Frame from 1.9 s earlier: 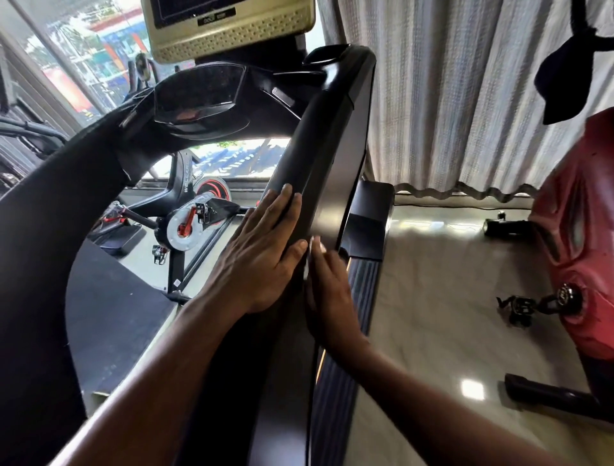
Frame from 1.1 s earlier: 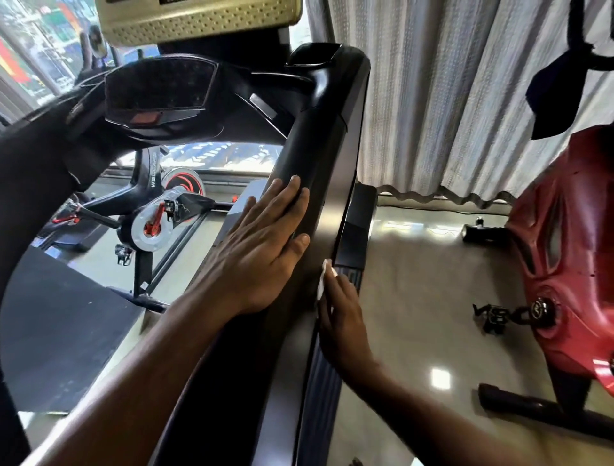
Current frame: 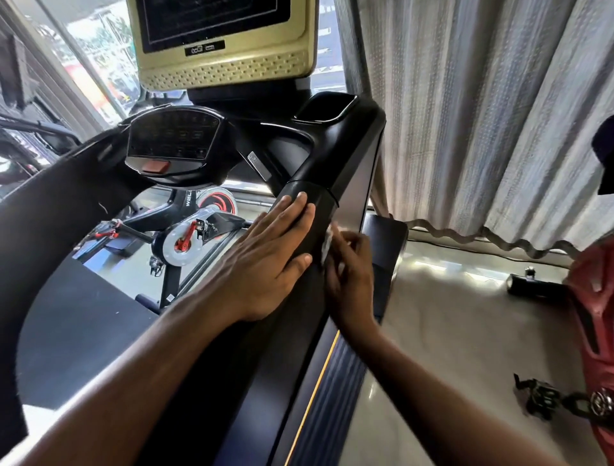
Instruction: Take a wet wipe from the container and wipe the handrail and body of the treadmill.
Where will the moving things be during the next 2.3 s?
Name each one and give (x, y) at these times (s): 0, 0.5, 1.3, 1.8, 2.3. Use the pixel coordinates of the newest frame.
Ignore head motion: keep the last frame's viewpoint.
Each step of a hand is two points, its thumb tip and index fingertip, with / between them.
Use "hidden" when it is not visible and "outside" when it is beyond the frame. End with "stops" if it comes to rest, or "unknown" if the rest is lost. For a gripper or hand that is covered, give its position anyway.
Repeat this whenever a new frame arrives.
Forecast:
white wet wipe: (327, 243) (350, 202) (349, 228) (347, 210) (289, 220)
left hand: (312, 249)/(314, 193) (320, 238)/(320, 185) (318, 239)/(318, 186) (315, 235)/(298, 179) (271, 315)/(239, 243)
right hand: (334, 252)/(338, 219) (352, 220)/(358, 185) (350, 241)/(350, 207) (351, 216)/(346, 192) (309, 252)/(285, 228)

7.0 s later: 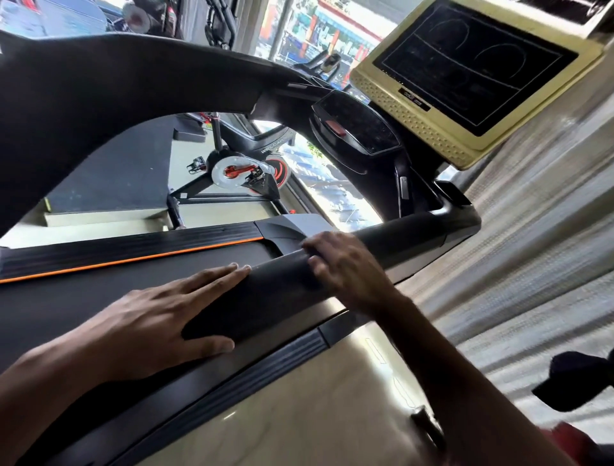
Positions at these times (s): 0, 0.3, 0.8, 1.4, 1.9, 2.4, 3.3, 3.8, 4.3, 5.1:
white wet wipe: hidden (288, 253) (284, 249) (311, 305) (293, 248) hidden hidden (118, 331) (112, 390) (34, 399)
left hand: (234, 348)/(248, 260) (225, 355)/(236, 256) (196, 368)/(210, 263) (191, 372)/(202, 268) (174, 371)/(147, 309) (94, 422)/(47, 327) outside outside outside outside
right hand: (318, 251)/(315, 244) (285, 258)/(289, 255) (257, 288)/(279, 249) (263, 336)/(307, 301) (263, 268)/(279, 248) (232, 261)/(263, 265) (154, 290)/(199, 293) (126, 394)/(145, 327) (31, 453)/(121, 387) outside

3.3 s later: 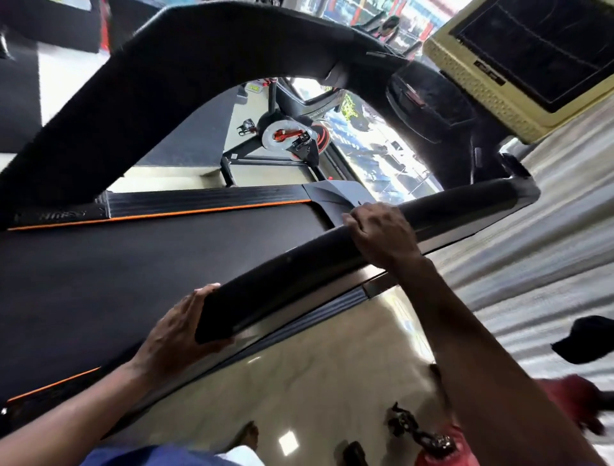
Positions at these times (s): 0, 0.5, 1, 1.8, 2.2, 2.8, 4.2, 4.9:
white wet wipe: hidden (323, 238) (320, 275) (273, 276) (249, 276) (260, 276) outside outside
left hand: (234, 342)/(219, 288) (233, 349)/(220, 291) (233, 348)/(221, 290) (199, 370)/(180, 309) (184, 361)/(172, 308) (162, 363)/(160, 325) outside outside
right hand: (345, 214)/(354, 223) (332, 276)/(340, 237) (284, 302)/(319, 275) (195, 322)/(215, 296) (251, 299)/(263, 273) (271, 329)/(266, 283) outside outside

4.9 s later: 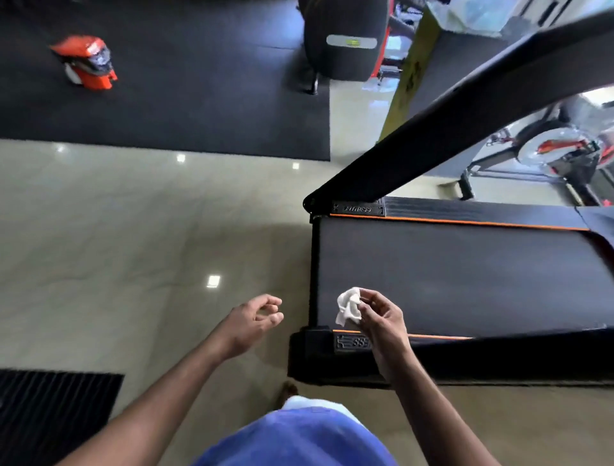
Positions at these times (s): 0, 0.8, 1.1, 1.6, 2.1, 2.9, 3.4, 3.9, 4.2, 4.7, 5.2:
white wet wipe: (348, 306) (381, 160) (461, 186) (552, 234) (609, 218) (577, 214) (610, 263) outside outside outside outside
left hand: (281, 313)/(282, 302) (338, 160)/(345, 155) (411, 158)/(422, 153) (548, 181)/(561, 195) outside outside outside outside outside outside outside
right hand: (354, 302)/(349, 293) (392, 154)/(392, 156) (470, 186)/(474, 183) (553, 236)/(565, 237) (613, 219)/outside (577, 213)/(581, 214) outside/(611, 269) outside outside outside outside

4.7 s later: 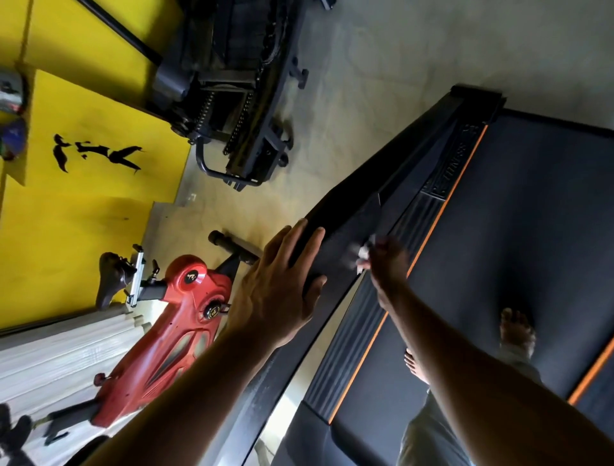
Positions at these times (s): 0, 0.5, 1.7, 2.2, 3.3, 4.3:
white wet wipe: (365, 255) (363, 235) (330, 324) (334, 317) (340, 292) (337, 280)
left hand: (324, 271)/(313, 226) (323, 271)/(313, 227) (320, 270)/(312, 226) (323, 270)/(313, 225) (322, 269)/(311, 226) (248, 394)/(230, 338)
right hand: (363, 253)/(362, 253) (366, 236)/(365, 239) (348, 299)/(350, 302) (340, 296)/(338, 306) (354, 259)/(349, 270) (342, 278)/(340, 271)

